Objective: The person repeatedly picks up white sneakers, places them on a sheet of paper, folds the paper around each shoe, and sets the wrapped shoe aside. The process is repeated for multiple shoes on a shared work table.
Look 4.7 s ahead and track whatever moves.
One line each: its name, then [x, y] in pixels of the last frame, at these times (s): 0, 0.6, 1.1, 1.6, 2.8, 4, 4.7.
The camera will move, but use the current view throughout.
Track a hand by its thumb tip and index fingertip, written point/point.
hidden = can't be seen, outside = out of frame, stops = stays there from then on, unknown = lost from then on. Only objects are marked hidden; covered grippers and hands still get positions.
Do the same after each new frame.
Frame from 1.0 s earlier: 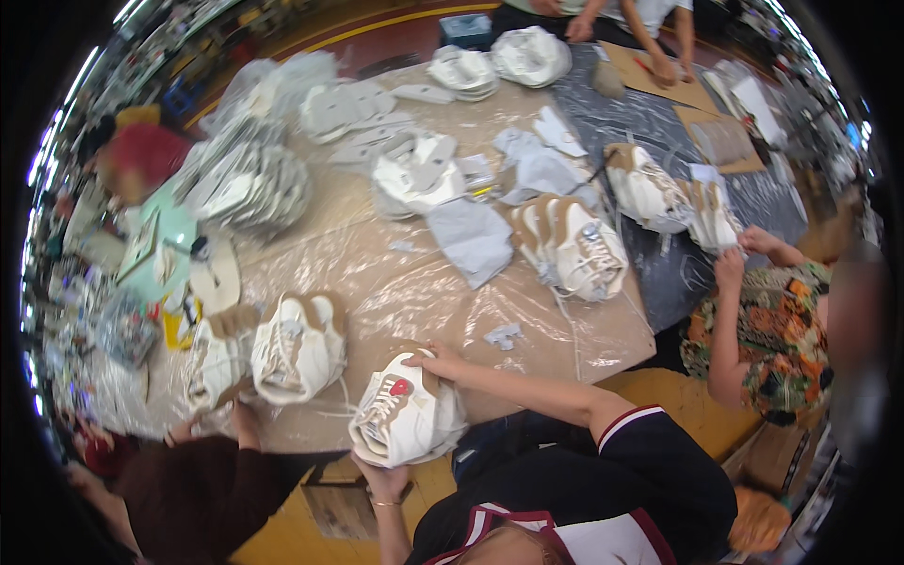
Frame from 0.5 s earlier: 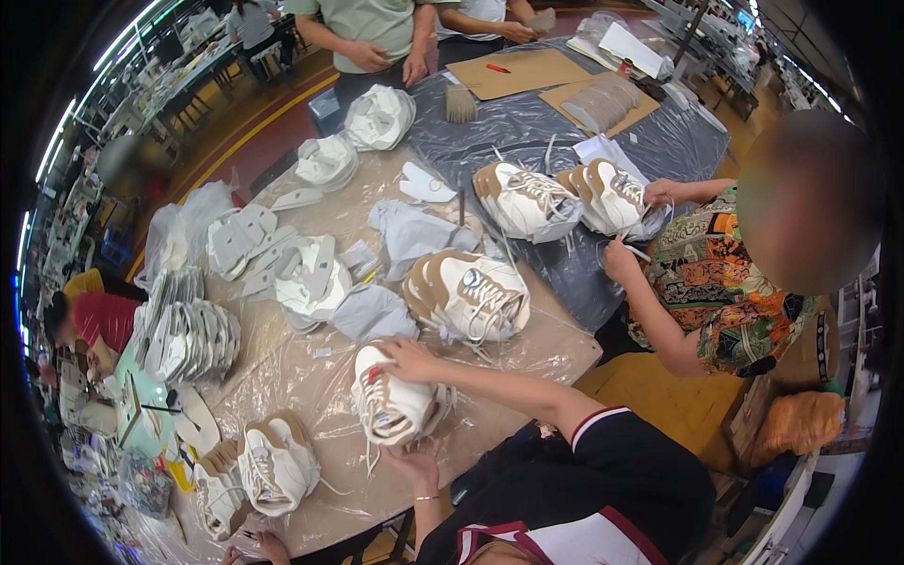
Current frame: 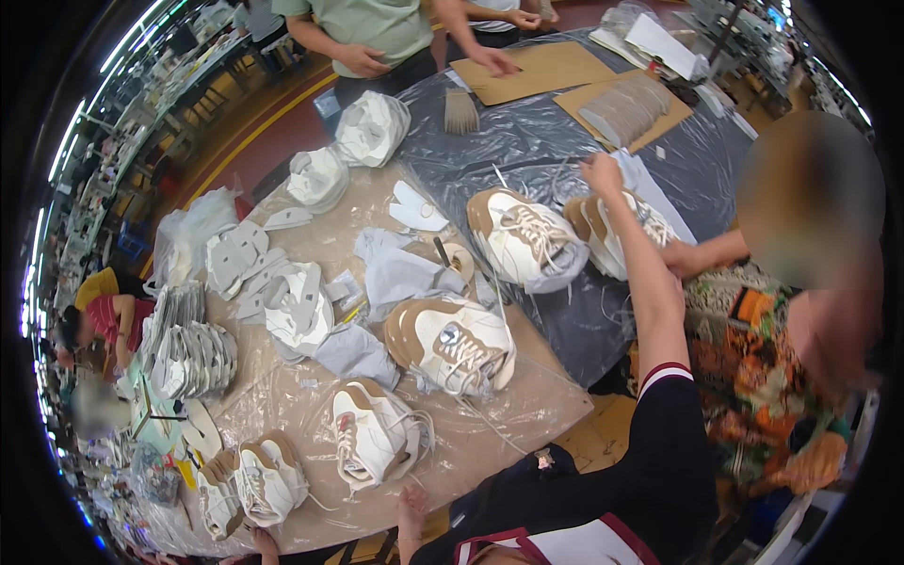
white sneaker upper with red tag: [364, 435] [364, 435] [364, 435] [364, 435] [376, 433] [350, 456] [401, 470]
stack of white sneaker uppers: [398, 435] [398, 435] [398, 435] [398, 435] [408, 429] [297, 408] [297, 408]
pale sheet of paper: [651, 192] [649, 188] [552, 105] [350, 343] [351, 341] [351, 341] [353, 351]
left hand: [402, 488]/[413, 486] [452, 501]/[448, 504] [448, 493]/[450, 495] [429, 489]/[428, 486] [352, 406]/[353, 397] [371, 494]/[335, 484] [371, 446]/[363, 437]
right hand: [581, 168]/[586, 165] [611, 181]/[614, 173] [560, 94]/[569, 102] [412, 361]/[408, 356] [384, 380]/[389, 370] [400, 417]/[402, 405] [383, 410]/[373, 397]

